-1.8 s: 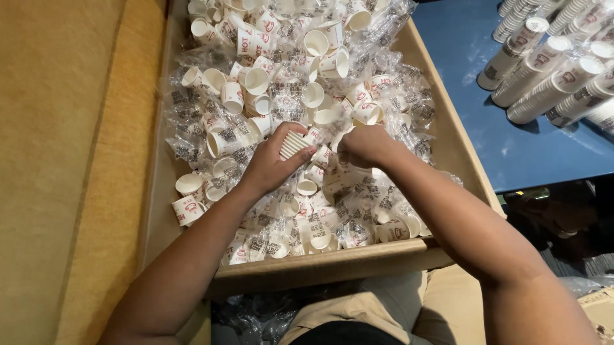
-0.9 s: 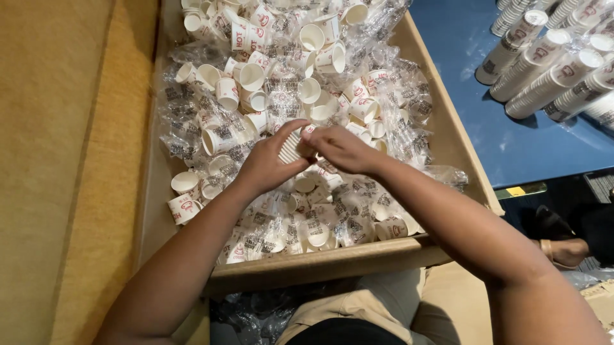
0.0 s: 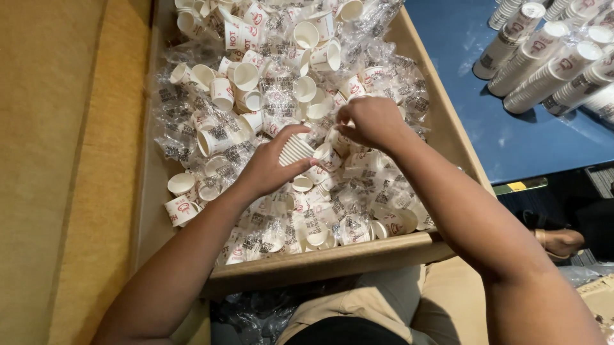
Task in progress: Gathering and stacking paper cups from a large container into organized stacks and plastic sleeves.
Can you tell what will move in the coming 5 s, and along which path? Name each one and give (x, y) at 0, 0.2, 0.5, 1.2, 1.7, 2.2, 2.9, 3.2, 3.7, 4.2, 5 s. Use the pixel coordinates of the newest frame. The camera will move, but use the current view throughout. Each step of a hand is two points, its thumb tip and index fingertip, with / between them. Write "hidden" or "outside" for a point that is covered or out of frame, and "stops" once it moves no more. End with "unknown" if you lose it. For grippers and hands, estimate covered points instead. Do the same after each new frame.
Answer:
stack of white paper cups: (294, 151) (298, 157) (295, 156) (287, 148) (289, 145) (295, 153) (294, 156) (292, 156) (301, 157) (302, 154) (298, 163)
white paper cup with red print: hidden hidden (345, 127) (293, 127) hidden hidden hidden hidden hidden hidden hidden
left hand: (317, 164)/(306, 132) (320, 173)/(314, 139) (316, 171)/(309, 140) (313, 158)/(284, 102) (306, 151)/(294, 123) (312, 166)/(304, 136) (317, 168)/(297, 114) (311, 167)/(289, 116) (317, 168)/(305, 119) (322, 169)/(317, 135) (320, 172)/(311, 142)
right hand: (336, 129)/(340, 120) (347, 148)/(345, 121) (350, 154)/(347, 137) (301, 127)/(302, 133) (325, 160)/(321, 160) (346, 145)/(342, 131) (308, 123)/(309, 111) (300, 137)/(294, 116) (350, 95)/(350, 80) (312, 134)/(303, 112) (311, 137)/(305, 125)

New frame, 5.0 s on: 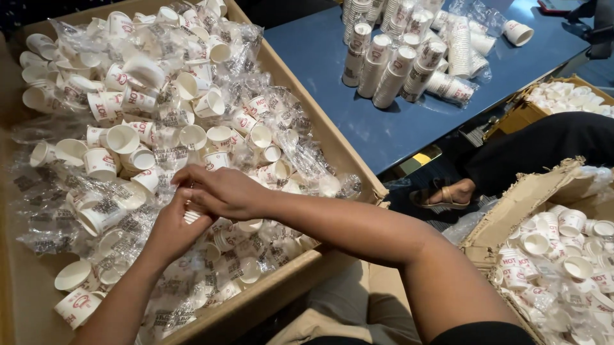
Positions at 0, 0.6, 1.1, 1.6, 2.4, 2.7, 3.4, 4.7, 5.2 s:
stack of white paper cups: (193, 213) (204, 205) (212, 218) (199, 202) (192, 205) (214, 215) (210, 213) (161, 190) (153, 192)
left hand: (218, 214)/(201, 187) (219, 214)/(208, 177) (231, 234)/(212, 171) (216, 211)/(198, 166) (210, 203)/(177, 161) (223, 220)/(210, 185) (223, 221)/(201, 170) (176, 189)/(146, 149) (164, 189)/(123, 147)
right hand: (192, 184)/(183, 174) (245, 214)/(245, 212) (227, 200)/(233, 196) (223, 206)/(221, 178) (182, 185)/(197, 192) (222, 189)/(233, 180) (232, 177)/(226, 173) (202, 229)/(192, 211) (200, 215)/(204, 205)

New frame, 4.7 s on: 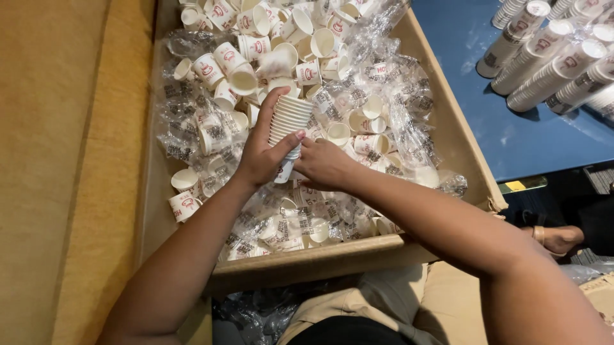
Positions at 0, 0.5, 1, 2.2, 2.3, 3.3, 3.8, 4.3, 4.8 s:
stack of white paper cups: (287, 132) (281, 132) (280, 134) (303, 145) (301, 143) (301, 144) (269, 129) (278, 134) (277, 138)
left hand: (299, 136)/(286, 89) (292, 133)/(270, 82) (290, 133)/(268, 84) (316, 160)/(297, 99) (315, 163)/(300, 99) (313, 162)/(306, 102) (274, 116)/(249, 77) (289, 127)/(270, 83) (285, 133)/(270, 86)
right hand: (299, 180)/(296, 160) (301, 166)/(307, 159) (315, 223)/(306, 212) (317, 101)/(321, 119) (312, 105)/(317, 124) (316, 105)/(319, 129) (299, 186)/(290, 173) (293, 161)/(300, 161) (347, 93)/(349, 85)

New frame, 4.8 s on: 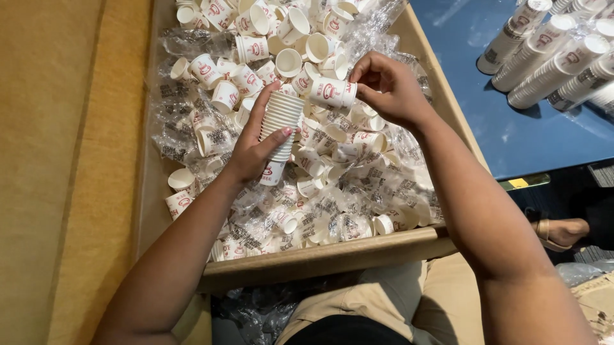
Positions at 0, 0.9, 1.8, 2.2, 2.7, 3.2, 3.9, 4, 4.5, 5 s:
stack of white paper cups: (279, 134) (308, 157) (313, 162) (265, 121) (273, 124) (288, 139) (337, 172) (349, 194) outside outside
white paper cup with red print: (333, 92) (341, 131) hidden hidden hidden hidden hidden hidden hidden hidden
left hand: (288, 129)/(273, 80) (309, 175)/(321, 119) (314, 181)/(325, 123) (266, 117)/(242, 66) (276, 124)/(261, 72) (290, 139)/(284, 83) (319, 174)/(336, 130) (326, 175)/(346, 144) (450, 131)/(478, 125) (476, 146)/(500, 128)
right hand: (351, 90)/(353, 82) (348, 124)/(343, 118) (324, 140)/(324, 125) (295, 145)/(293, 121) (312, 119)/(313, 117) (357, 54)/(345, 61) (358, 114)/(335, 77) (336, 207)/(330, 136) (432, 244)/(453, 176) (530, 134)/(540, 123)

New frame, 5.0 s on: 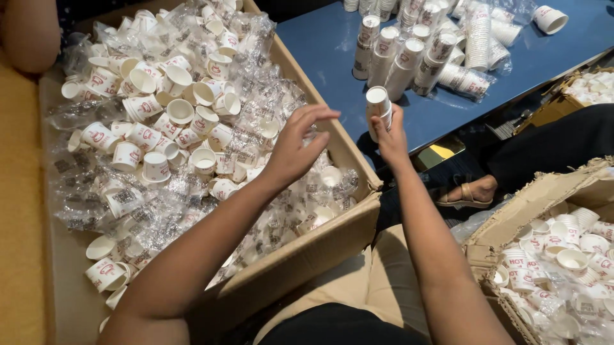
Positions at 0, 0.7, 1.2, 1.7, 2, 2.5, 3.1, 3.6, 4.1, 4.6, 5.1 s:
stack of white paper cups: (380, 113) (400, 107) (400, 107) (400, 107) (400, 107) (400, 107) (400, 107) (400, 107) (417, 117) (443, 132) (441, 148)
clear plastic sleeve: hidden (289, 123) (388, 130) (445, 182) (405, 223) (391, 193) (426, 114) (391, 93) (410, 126) (410, 148) (394, 157)
left hand: (325, 137)/(336, 117) (289, 133)/(289, 127) (349, 169)/(353, 156) (363, 158)/(375, 140) (360, 168)/(369, 152) (382, 131)/(371, 124) (385, 89)/(384, 91) (374, 112)/(370, 114) (378, 123)/(374, 119) (390, 94)/(389, 98) (391, 99)/(389, 107)
right hand: (378, 114)/(387, 102) (398, 127)/(410, 114) (382, 156)/(372, 147) (376, 160)/(370, 161) (381, 161)/(373, 164) (405, 132)/(398, 129) (413, 94)/(404, 91) (394, 116)/(388, 117) (397, 128)/(395, 123) (412, 105)/(405, 105) (412, 107)/(406, 107)

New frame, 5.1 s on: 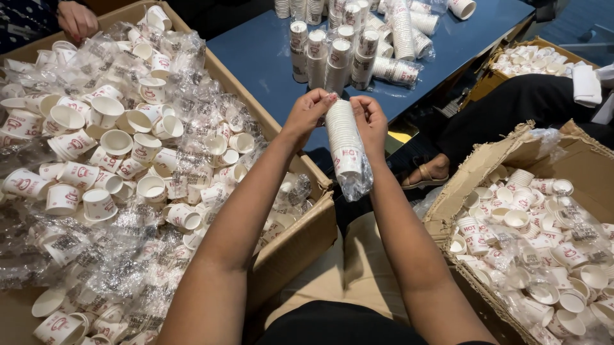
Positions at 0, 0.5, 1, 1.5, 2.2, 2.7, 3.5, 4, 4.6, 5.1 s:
stack of white paper cups: (344, 141) (374, 155) (311, 152) (324, 169) (323, 156) (335, 154) (367, 102) (352, 79) stops
clear plastic sleeve: (347, 151) (380, 160) (307, 156) (324, 171) (323, 157) (335, 156) (368, 103) (352, 79) stops
left hand: (334, 96)/(334, 104) (344, 113)/(346, 124) (342, 107)/(341, 102) (347, 113)/(347, 94) (350, 127)/(346, 118) (339, 108)/(333, 116) (335, 103)/(320, 95) outside outside (36, 249)/outside
right hand: (354, 101)/(349, 102) (350, 105)/(344, 102) (333, 124)/(328, 118) (336, 121)/(331, 105) (354, 105)/(348, 108) (359, 108)/(342, 105) (348, 124)/(369, 110) (344, 114)/(377, 94) (236, 152)/(231, 141) (184, 297)/(134, 304)

